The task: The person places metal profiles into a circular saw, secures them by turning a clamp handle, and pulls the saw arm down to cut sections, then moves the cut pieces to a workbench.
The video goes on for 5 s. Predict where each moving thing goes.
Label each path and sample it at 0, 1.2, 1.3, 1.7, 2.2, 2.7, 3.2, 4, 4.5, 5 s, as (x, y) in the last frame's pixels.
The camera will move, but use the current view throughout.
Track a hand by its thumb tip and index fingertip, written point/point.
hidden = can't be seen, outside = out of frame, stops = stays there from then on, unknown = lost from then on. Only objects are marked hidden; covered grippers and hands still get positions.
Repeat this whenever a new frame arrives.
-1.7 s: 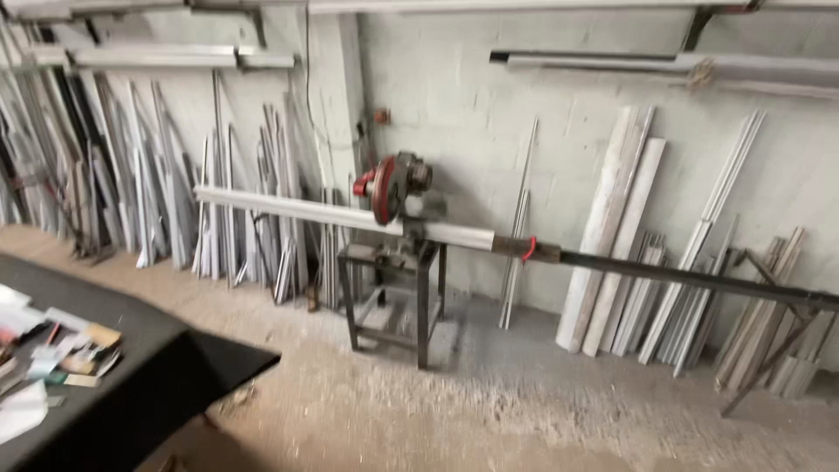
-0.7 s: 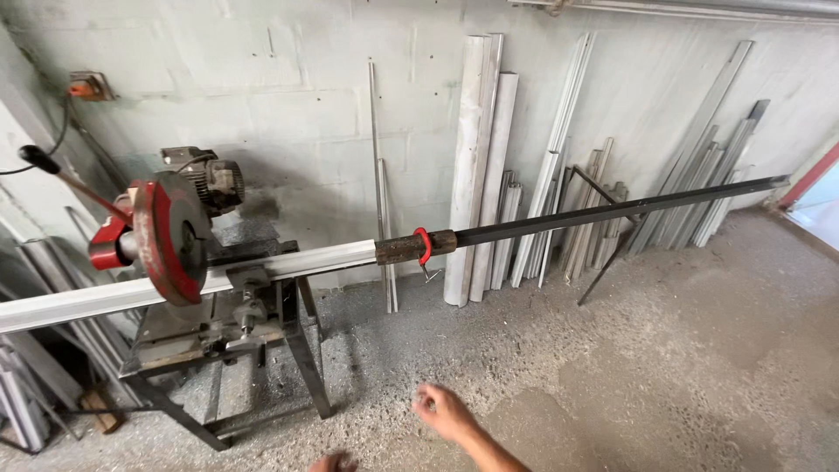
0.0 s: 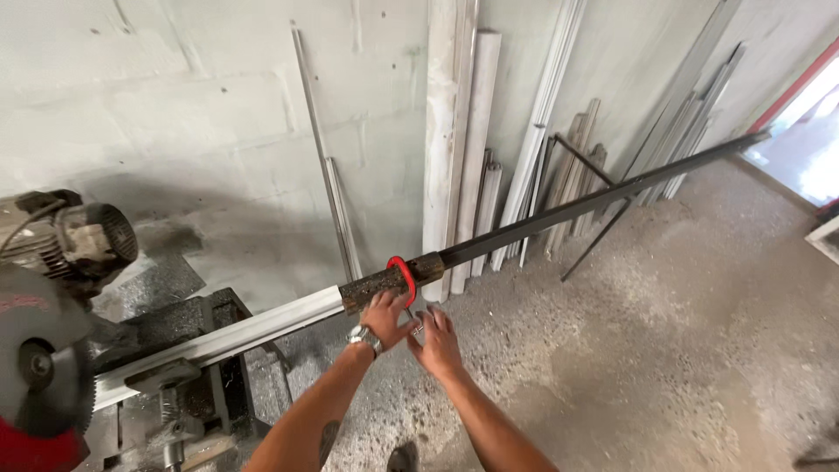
red and grey circular saw arm: (33, 354) (33, 354) (33, 354) (33, 354) (33, 354) (33, 354) (33, 354) outside outside outside
long white metal profile: (131, 379) (131, 379) (131, 379) (131, 379) (131, 379) (155, 367) outside outside outside outside
red C-clamp: (405, 279) (410, 284) (412, 285) (408, 276) (404, 261) (401, 269) stops
left hand: (415, 325)/(410, 296) (415, 280)/(412, 254) (414, 282)/(412, 257) (416, 277)/(413, 255) (391, 278)/(388, 249) (314, 317)/(308, 296) (28, 328)/(13, 324) outside outside outside
right hand: (409, 337)/(418, 314) (430, 307)/(413, 310) (433, 307)/(414, 310) (407, 305)/(418, 297) (383, 288)/(394, 287) (322, 305)/(323, 283) (242, 326)/(251, 304) (240, 332)/(245, 306) outside outside

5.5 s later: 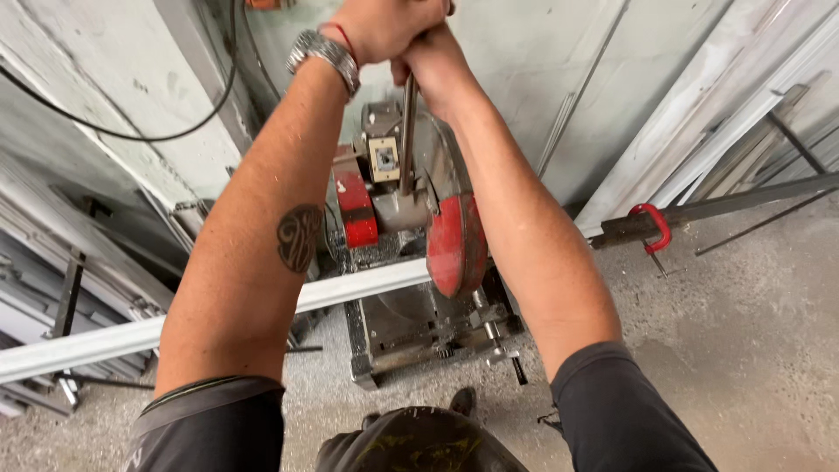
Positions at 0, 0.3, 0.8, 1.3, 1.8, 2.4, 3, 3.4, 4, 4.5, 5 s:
long white metal profile: (315, 295) (315, 295) (315, 295) (315, 295) (290, 283) (304, 289) (312, 283) (307, 284) (308, 285) (305, 284) (298, 285)
left hand: (439, 1)/(418, 16) outside outside outside (340, 285)/(332, 276) (300, 307)/(292, 290) stops
right hand: (397, 55)/(403, 66) (384, 74)/(384, 81) (376, 66)/(385, 73) (385, 75)/(389, 92) (399, 256)/(398, 243) (364, 333)/(374, 326) (479, 344)/(509, 335) (436, 345)/(457, 339) (436, 340)/(456, 339) (415, 297)/(429, 285) (396, 286)/(419, 276)

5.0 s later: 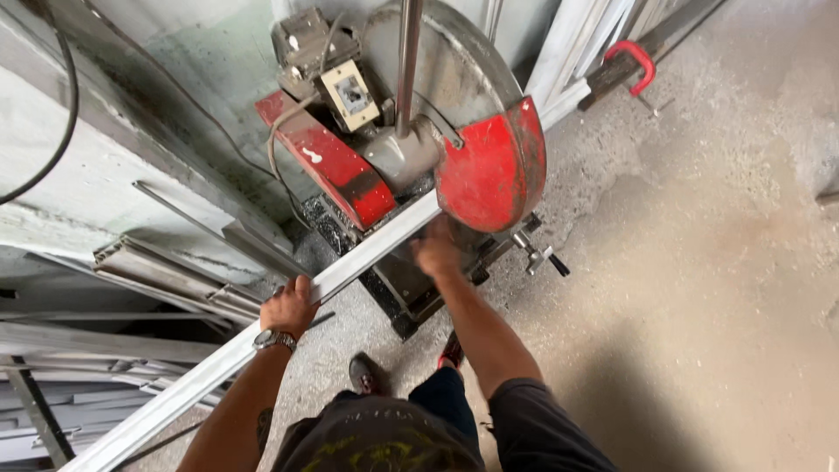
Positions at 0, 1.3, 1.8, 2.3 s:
right hand: (414, 243)/(431, 221) (356, 323)/(355, 309) (338, 183)/(331, 159) (346, 109)/(342, 99)

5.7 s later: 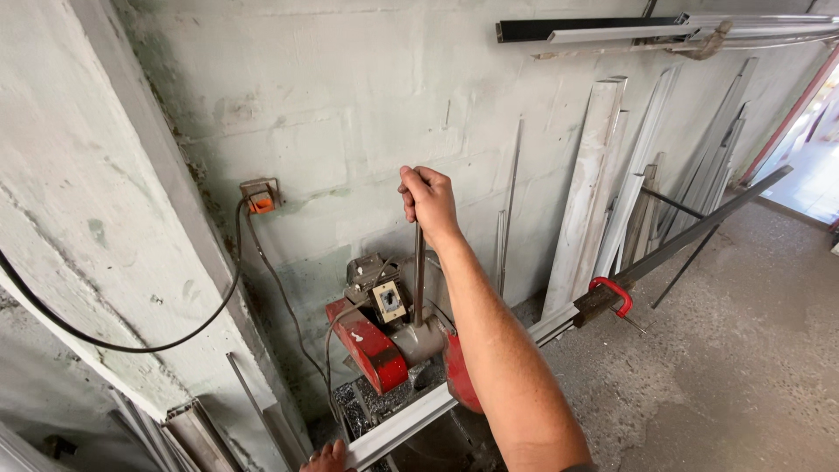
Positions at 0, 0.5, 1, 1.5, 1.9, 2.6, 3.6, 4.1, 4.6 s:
red and grey circular saw arm: (426, 341) (423, 338) (416, 333) (421, 340) (431, 347) (435, 355) stops

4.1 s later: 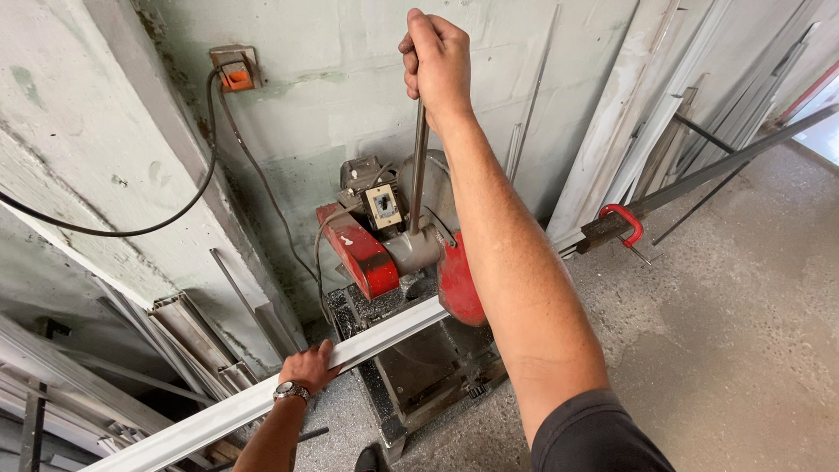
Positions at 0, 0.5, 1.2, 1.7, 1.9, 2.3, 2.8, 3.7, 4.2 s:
red and grey circular saw arm: (423, 249) (425, 249) (425, 250) (431, 261) (435, 266) (440, 272) stops
right hand: (414, 12)/(409, 51) (411, 15)/(409, 49) (419, 32)/(411, 54) (454, 72)/(443, 106) (467, 94)/(455, 128) (486, 128)/(473, 159) (499, 159)/(486, 189) (509, 183)/(495, 212) (512, 188)/(496, 216)

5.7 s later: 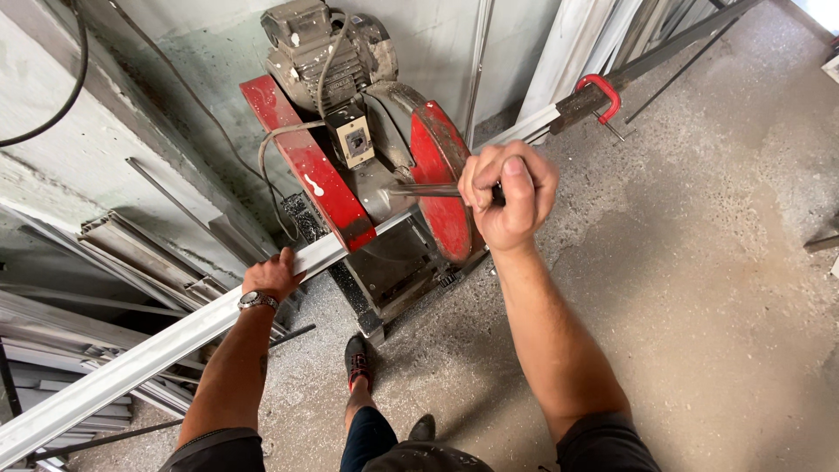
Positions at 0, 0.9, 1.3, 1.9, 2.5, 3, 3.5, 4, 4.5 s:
red and grey circular saw arm: (400, 190) (403, 202) (399, 201) (392, 166) (379, 138) stops
long white metal profile: (302, 262) (299, 261) (297, 257) (300, 262) (302, 264) (301, 266) (299, 262) (309, 261) (255, 301)
metal vise crank handle with black grip: hidden hidden hidden hidden (498, 261) (498, 261) (515, 249) (507, 265) (508, 266)
right hand: (511, 156)/(482, 187) (532, 273)/(505, 285) (532, 296)/(501, 303) outside/(409, 0) outside unknown

